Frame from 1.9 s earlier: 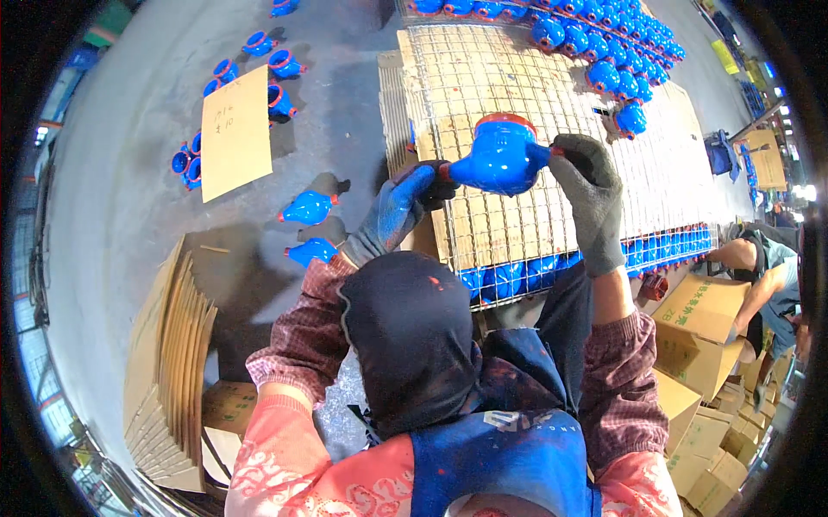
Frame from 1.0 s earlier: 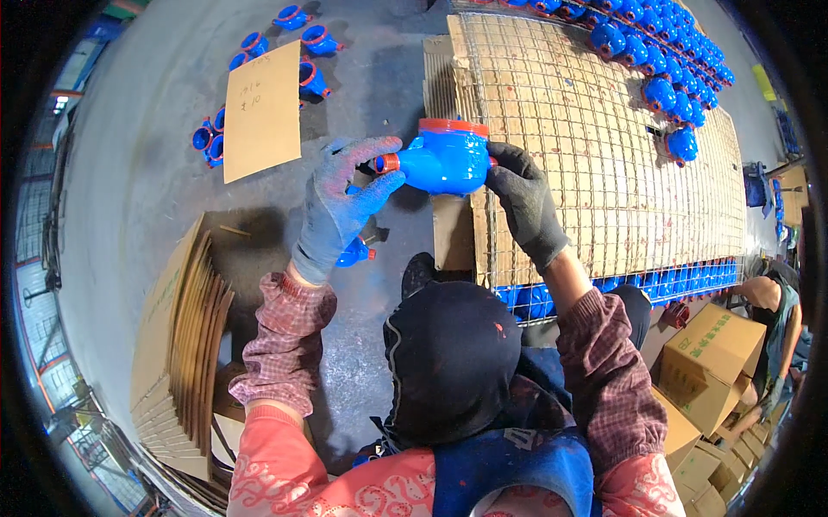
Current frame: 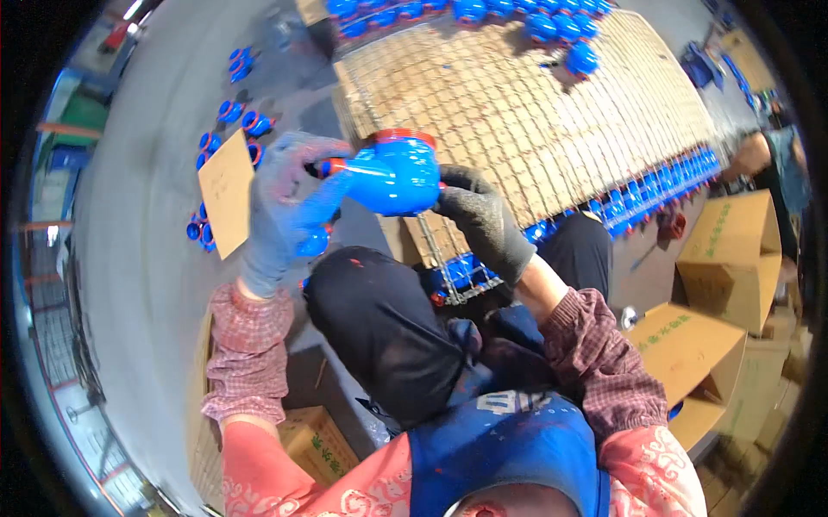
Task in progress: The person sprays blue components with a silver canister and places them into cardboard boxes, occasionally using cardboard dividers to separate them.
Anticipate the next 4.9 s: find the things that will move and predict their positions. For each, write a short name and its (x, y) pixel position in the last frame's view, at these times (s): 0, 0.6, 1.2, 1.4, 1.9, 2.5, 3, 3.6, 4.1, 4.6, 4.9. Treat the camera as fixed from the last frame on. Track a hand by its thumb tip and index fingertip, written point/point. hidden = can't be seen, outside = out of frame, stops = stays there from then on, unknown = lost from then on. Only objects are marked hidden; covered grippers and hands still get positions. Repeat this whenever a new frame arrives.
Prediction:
blue valve housing with red rims: (392, 174) (488, 292) (502, 309) (519, 314) (544, 324) (515, 313) (448, 310) (375, 315) (354, 329) (339, 325) (352, 303)
silver spray can: (627, 317) (617, 301) (645, 302) (656, 311) (638, 347) (651, 354) (565, 402) (454, 408) (424, 399) (668, 270) (625, 290)
left hand: (352, 183)/(344, 153) (458, 293)/(455, 276) (467, 336)/(462, 301) (490, 339)/(502, 281) (548, 334)/(549, 313) (520, 283)/(509, 287) (440, 264)/(450, 266) (343, 283)/(352, 277) (320, 310)/(328, 299) (307, 311)/(317, 302) (326, 261)/(339, 255)
right hand: (443, 191)/(432, 176) (600, 301)/(622, 307) (647, 312)/(681, 303) (679, 325)/(708, 298) (616, 320)/(634, 275) (615, 340)/(646, 291) (528, 387)/(524, 344) (450, 383)/(418, 350) (438, 381)/(399, 347) (670, 245)/(706, 232) (618, 278)/(641, 276)

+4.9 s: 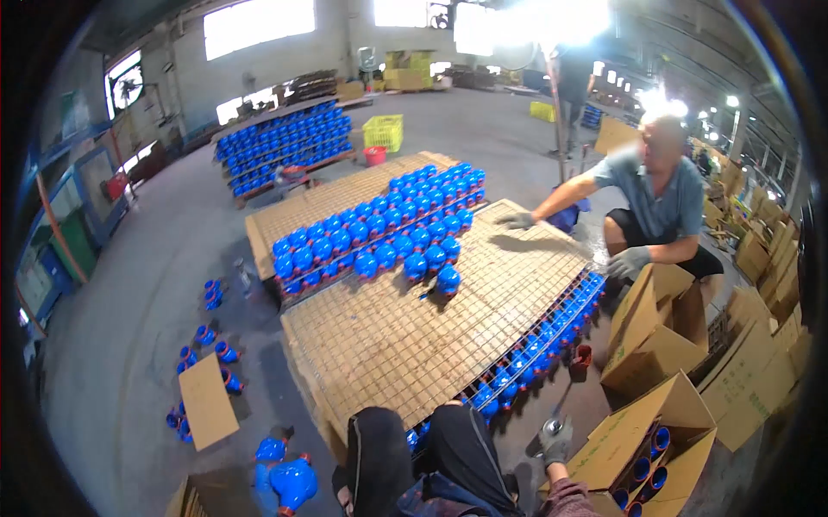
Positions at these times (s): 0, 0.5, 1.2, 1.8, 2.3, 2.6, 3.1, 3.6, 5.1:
blue valve housing with red rims: (294, 482) (310, 450) (421, 452) (481, 422) (431, 426) (347, 446) (301, 446) hidden (289, 516)
silver spray can: (550, 434) (547, 443) (543, 457) stops
left hand: (273, 450)/(283, 449) (291, 421)/(304, 419) (417, 422)/(433, 426) (449, 438)/(464, 439) (415, 448)/(419, 439) (321, 472)/(304, 452) (261, 471)/(248, 453) (257, 486)/(250, 479) (268, 509)/(275, 514)
right hand: (546, 429)/(567, 416) (537, 422)/(549, 410) (477, 436)/(465, 432) (509, 413)/(516, 403) (474, 411)/(475, 404) (389, 425)/(379, 425) (334, 447)/(322, 445) (352, 477)/(340, 458) (566, 432)/(576, 420)

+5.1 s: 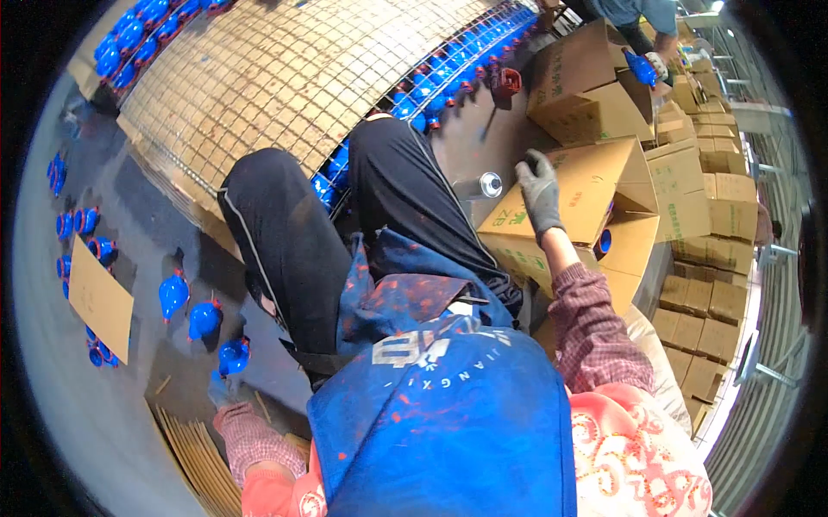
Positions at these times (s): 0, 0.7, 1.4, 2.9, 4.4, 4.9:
silver spray can: (481, 186) (477, 207) hidden hidden hidden hidden
stack of small cardboard dividers: hidden hidden hidden hidden (653, 449) (642, 484)
left hand: (215, 365)/(223, 365) (179, 299)/(186, 285) (259, 242)/(260, 234) (376, 106)/(382, 116) (595, 104)/(591, 118) (636, 198)/(623, 205)
right hand: (519, 162)/(527, 149) (459, 214)/(474, 206) (498, 310)/(505, 305) (493, 324)/(509, 319) (647, 447)/(650, 446) (638, 494)/(637, 491)

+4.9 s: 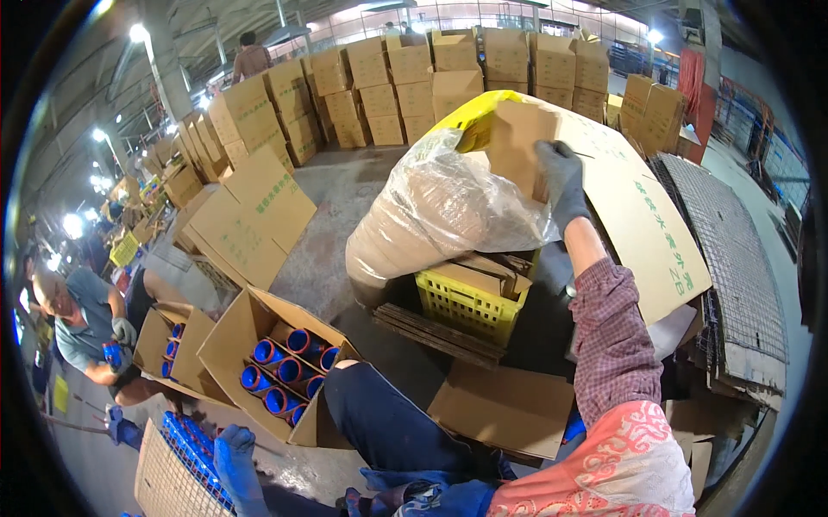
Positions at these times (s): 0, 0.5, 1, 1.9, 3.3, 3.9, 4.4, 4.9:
stack of small cardboard dividers: (521, 146) (294, 432) (267, 445) (244, 466) (252, 464) (246, 463) (247, 457) (204, 504)
left hand: (217, 440)/(233, 427) (274, 452)/(288, 426) (258, 453)/(259, 437) (232, 474)/(240, 464) (238, 470)/(246, 462) (231, 467)/(238, 459) (240, 467)/(244, 450) outside/(196, 501)
right hand: (538, 143)/(536, 144) (308, 432)/(311, 420) (278, 433)/(279, 426) (313, 335)/(318, 331) (300, 339)/(284, 339) (311, 345)/(289, 343) (250, 441)/(251, 437) (262, 321)/(265, 316)

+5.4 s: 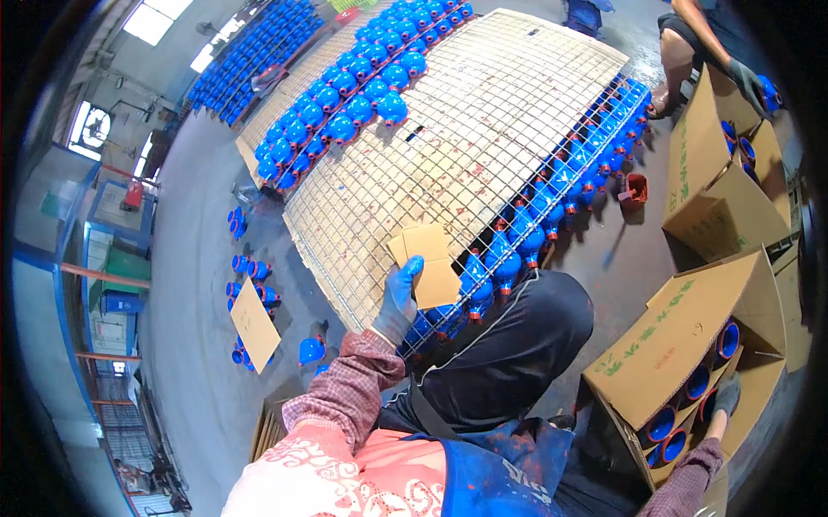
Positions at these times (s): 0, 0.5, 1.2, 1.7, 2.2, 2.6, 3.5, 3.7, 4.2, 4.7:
stack of small cardboard dividers: (427, 264) (402, 246) (416, 107) (495, 109) (430, 183) (401, 129) (413, 206) (459, 193) (652, 249) (660, 260)
small cardboard divider: (751, 361) (736, 359) (738, 377) (733, 387) stops
blue valve housing with red rims: (392, 109) (392, 109) (392, 109) (392, 109) (392, 109) (392, 109) (468, 172) (557, 177) (776, 376) (742, 377)
left hand: (424, 253)/(426, 239) (399, 259)/(398, 238) (418, 116)/(412, 83) (492, 126)/(490, 99) (391, 180)/(395, 174) (400, 125)/(397, 120) (400, 189)/(433, 186) (434, 166)/(478, 169) (655, 229)/(659, 216) (665, 236)/(658, 229)
right hand: (731, 377)/(733, 376) (731, 366)/(732, 365) (705, 431)/(727, 400) (694, 430)/(695, 426) (678, 449)/(679, 447) (719, 431)/(717, 429) (554, 193)/(554, 183) (612, 165)/(585, 147) (782, 362)/(785, 368) (743, 349)/(746, 354)

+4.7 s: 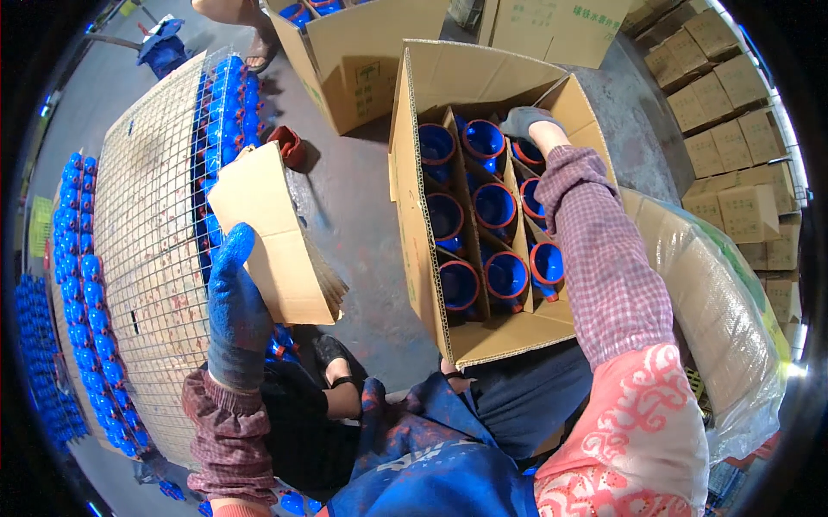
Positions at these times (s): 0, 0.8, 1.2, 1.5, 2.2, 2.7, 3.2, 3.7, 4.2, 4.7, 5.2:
open cardboard box of blue housings: (498, 207) (498, 195) (485, 193) (472, 204) (506, 151) (528, 153) (532, 147) (554, 110) (580, 114) stops
stack of small cardboard dividers: (278, 239) (368, 274) (387, 360) (388, 345) (377, 183) (206, 248) (193, 288) (218, 308) (398, 419) (359, 365) (340, 344)
blue valve housing with red rims: (525, 147) (600, 161) (600, 161) (600, 161) (600, 161) (600, 161) (600, 161) hidden hidden hidden hidden
left hand: (238, 239)/(259, 214) (358, 265)/(375, 252) (375, 356)/(397, 347) (372, 338)/(395, 325) (360, 174)/(376, 164) (169, 243)/(205, 212) (157, 288)/(187, 250) (187, 307)/(216, 281) (391, 411)/(403, 394) (359, 367)/(362, 347) (338, 340)/(342, 325)
right hand: (502, 128)/(513, 124) (603, 233)/(614, 216) (542, 81)/(544, 52) (525, 82)/(524, 70) (620, 137)/(646, 129) (571, 225)/(569, 221) (597, 208)/(595, 208) (609, 133)/(611, 125) (407, 398)/(434, 350) (550, 410)/(555, 400) (499, 441)/(493, 440)

